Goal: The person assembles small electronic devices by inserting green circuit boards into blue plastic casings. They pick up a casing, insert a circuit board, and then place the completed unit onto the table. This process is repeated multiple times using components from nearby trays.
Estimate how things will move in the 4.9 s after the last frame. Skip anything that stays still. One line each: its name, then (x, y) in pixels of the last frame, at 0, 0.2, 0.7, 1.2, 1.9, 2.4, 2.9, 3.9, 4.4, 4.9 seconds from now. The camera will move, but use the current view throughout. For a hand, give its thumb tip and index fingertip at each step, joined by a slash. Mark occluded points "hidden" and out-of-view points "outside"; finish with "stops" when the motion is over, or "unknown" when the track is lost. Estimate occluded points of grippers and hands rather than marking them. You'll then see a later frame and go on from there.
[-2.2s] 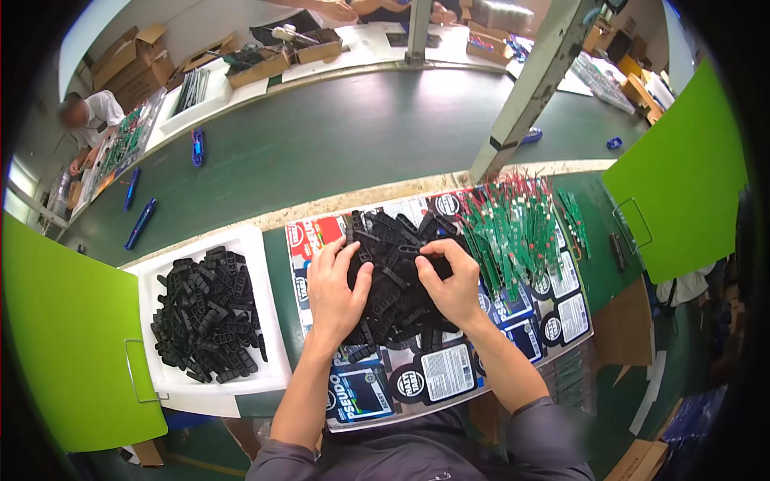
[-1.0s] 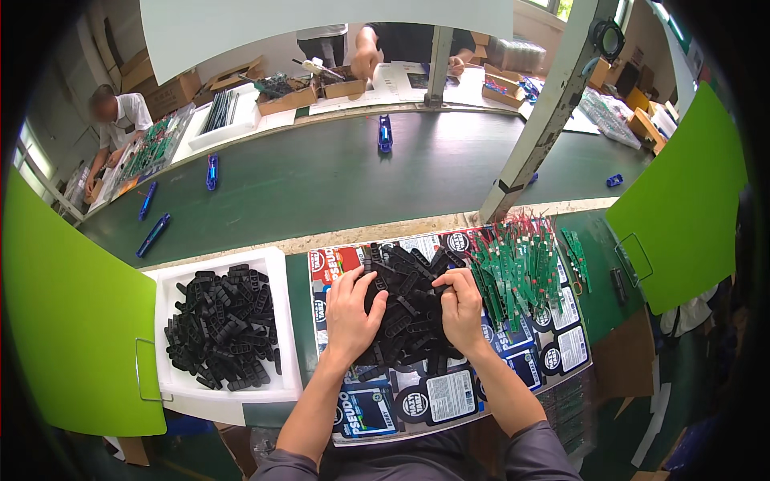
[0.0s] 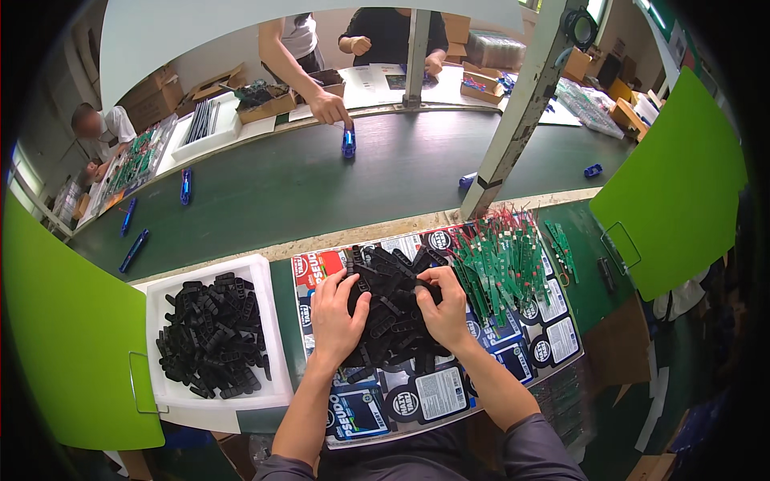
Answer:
blue plastic casing: (468, 182) (468, 182) (468, 182) (468, 182) (468, 182) (457, 177) (442, 176) (394, 291) stops
black button insert: hidden hidden hidden hidden hidden hidden (421, 278) (401, 301) (402, 293) (396, 289)
left hand: (368, 297)/(355, 277) (366, 297)/(352, 276) (347, 286)/(338, 269) (344, 285)/(339, 274) (373, 272)/(377, 260) (448, 193)/(447, 178) (426, 191)/(424, 181) (393, 304)/(391, 292) (383, 310)/(382, 300) (381, 307)/(380, 298)
right hand: (421, 288)/(423, 277) (420, 284)/(416, 269) (417, 284)/(413, 270) (423, 280)/(418, 268) (419, 281)/(416, 270) (418, 285)/(416, 274) (419, 283)/(421, 270) (410, 288)/(420, 280) (445, 283)/(456, 263) (479, 261)/(488, 241)

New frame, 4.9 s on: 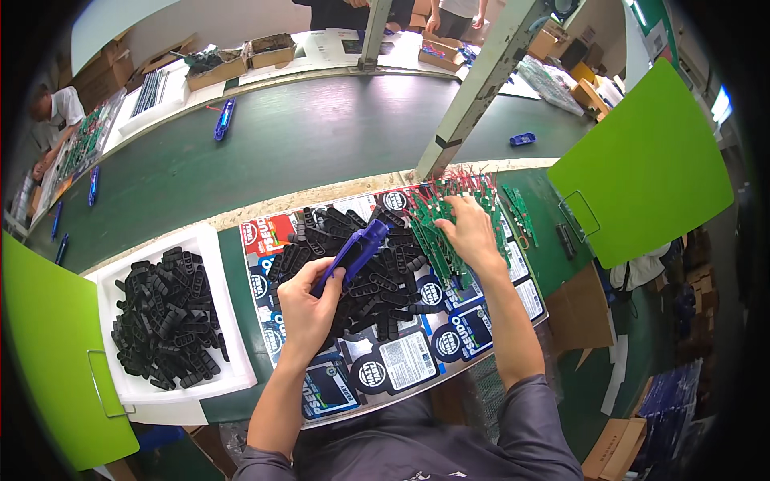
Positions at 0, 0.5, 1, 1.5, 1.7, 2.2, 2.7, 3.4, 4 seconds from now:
blue plastic casing: (353, 256) (354, 256) (336, 259) (339, 257) (338, 257) (341, 259) (349, 261) (344, 244) (294, 214)
green circuit board with red wires: hidden (462, 219) (380, 281) (342, 275) (340, 276) (338, 275) (343, 263) (342, 246) (294, 211)
black button insert: (355, 251) (354, 252) (341, 241) (348, 241) (347, 240) (351, 241) hidden hidden hidden
left hand: (340, 271)/(337, 261) (343, 270)/(340, 261) (330, 259)/(339, 242) (320, 255)/(344, 243) (320, 254)/(344, 243) (324, 255)/(348, 245) (331, 259)/(352, 248) (337, 266)/(341, 241) (288, 228)/(284, 210)
right hand: (439, 222)/(448, 203) (462, 213)/(461, 191) (405, 259)/(408, 233) (365, 261)/(369, 244) (362, 263)/(365, 243) (360, 259)/(361, 240) (358, 251)/(363, 228) (360, 243)/(379, 207) (373, 265)/(375, 256)

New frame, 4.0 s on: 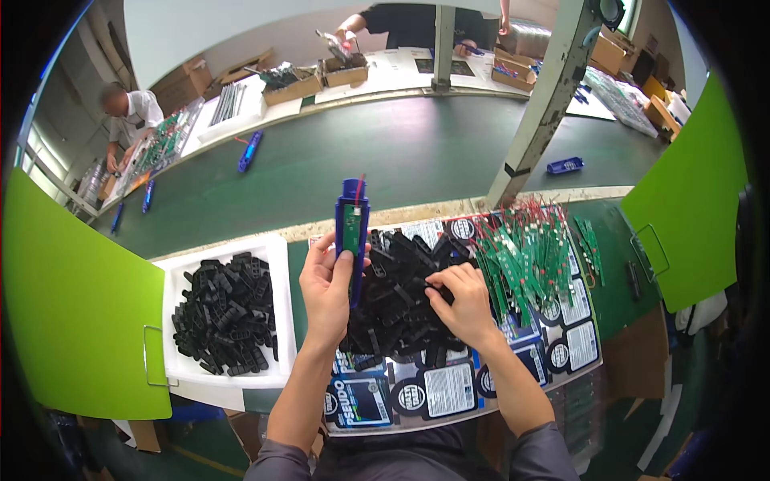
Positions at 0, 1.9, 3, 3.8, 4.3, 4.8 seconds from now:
blue plastic casing: (351, 238) (357, 168) stops
blue plastic casing: (564, 166) (564, 166) (564, 166) (564, 166) (504, 156) (455, 151)
green circuit board with red wires: (350, 236) (359, 168) stops
left hand: (348, 249)/(346, 231) (379, 288)/(368, 261) (363, 283)/(354, 265) (404, 240)/(413, 227) (502, 166)/(503, 161) (426, 170)/(434, 160)
right hand: (430, 291)/(433, 283) (461, 270)/(459, 261) (467, 268)/(465, 259) (452, 277)/(455, 264) (450, 284)/(452, 270) (454, 273)/(456, 261)

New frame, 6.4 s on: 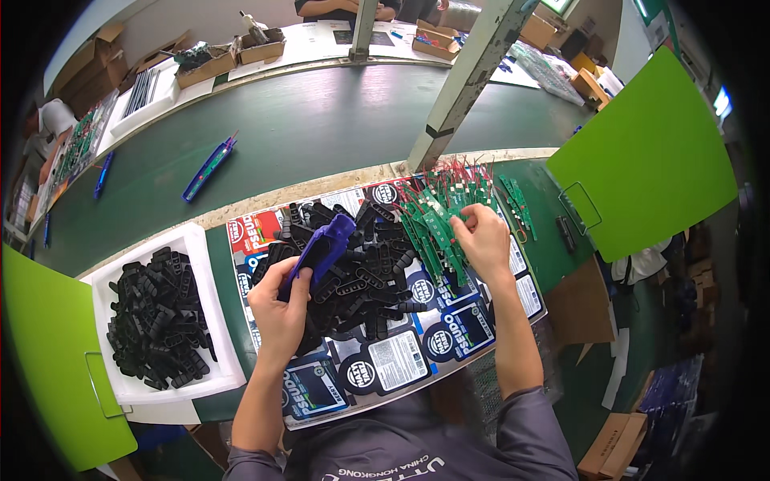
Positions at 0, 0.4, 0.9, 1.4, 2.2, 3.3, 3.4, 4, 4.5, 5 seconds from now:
blue plastic casing: (318, 256) (316, 258) (301, 256) (303, 255) (304, 257) (307, 259) (305, 259) (313, 264) (322, 251) (297, 241)
green circuit board with red wires: (457, 221) (484, 231) (370, 286) (334, 273) (296, 276) (298, 274) (298, 274) (301, 280) (322, 251) (296, 241)
black button insert: (319, 251) (320, 253) (313, 240) (317, 238) (317, 237) (321, 235) (319, 236) (325, 233) hidden hidden
left hand: (307, 270)/(305, 260) (310, 271)/(309, 262) (290, 261)/(312, 245) (291, 262)/(314, 243) (294, 264)/(315, 243) (296, 261)/(318, 244) (297, 262)/(320, 245) (301, 261)/(326, 246) (324, 274)/(328, 249) (293, 264)/(297, 241)
right hand: (457, 219)/(464, 216) (485, 207)/(494, 209) (386, 246)/(407, 227) (355, 233)/(358, 207) (324, 252)/(324, 233) (324, 249)/(324, 232) (324, 248)/(323, 230) (325, 253)/(322, 232) (332, 243)/(354, 194) (358, 228)/(373, 193)

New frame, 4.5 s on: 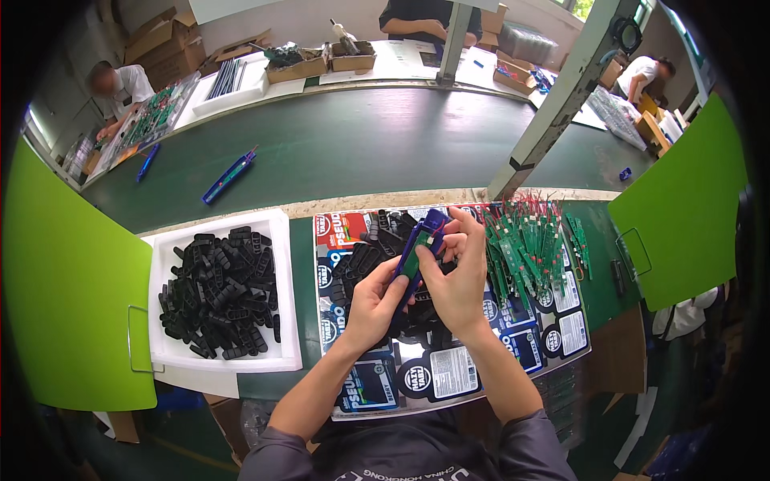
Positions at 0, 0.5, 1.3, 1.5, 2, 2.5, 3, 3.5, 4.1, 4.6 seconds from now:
blue plastic casing: (416, 255) (396, 242) (397, 154) (412, 148) (392, 153) (372, 146) stops
green circuit board with red wires: (415, 255) (395, 242) (397, 154) (412, 149) (394, 152) (374, 146) stops
left hand: (405, 278)/(411, 256) (380, 263)/(386, 244) (381, 164)/(380, 159) (393, 159)/(392, 153) (378, 162)/(371, 151) (400, 253)/(386, 230) (387, 273)/(375, 246) (381, 272)/(371, 248) (385, 271)/(376, 246) (409, 290)/(393, 245)
right hand: (420, 251)/(449, 210) (445, 241)/(463, 211) (449, 276)/(453, 264) (449, 276)/(453, 265) (456, 275)/(458, 263) (454, 273)/(457, 261) (454, 276)/(457, 265) (463, 272)/(465, 256) (477, 264)/(477, 246) (454, 275)/(455, 263)

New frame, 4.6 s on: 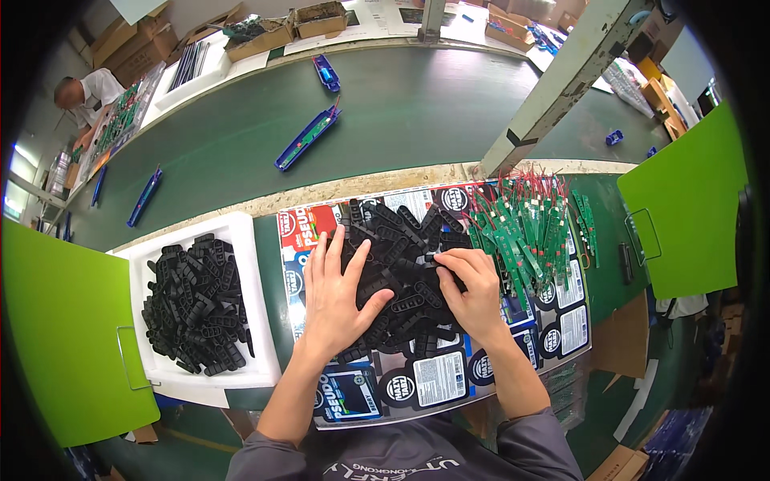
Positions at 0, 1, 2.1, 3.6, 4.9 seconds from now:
left hand: (388, 292)/(366, 243) (364, 268)/(351, 242) (356, 266)/(349, 244) (356, 270)/(346, 243) (368, 276)/(353, 244)
right hand: (440, 271)/(441, 259) (399, 341)/(386, 310) (390, 325)/(385, 304) (373, 336)/(375, 303) (423, 261)/(425, 238)

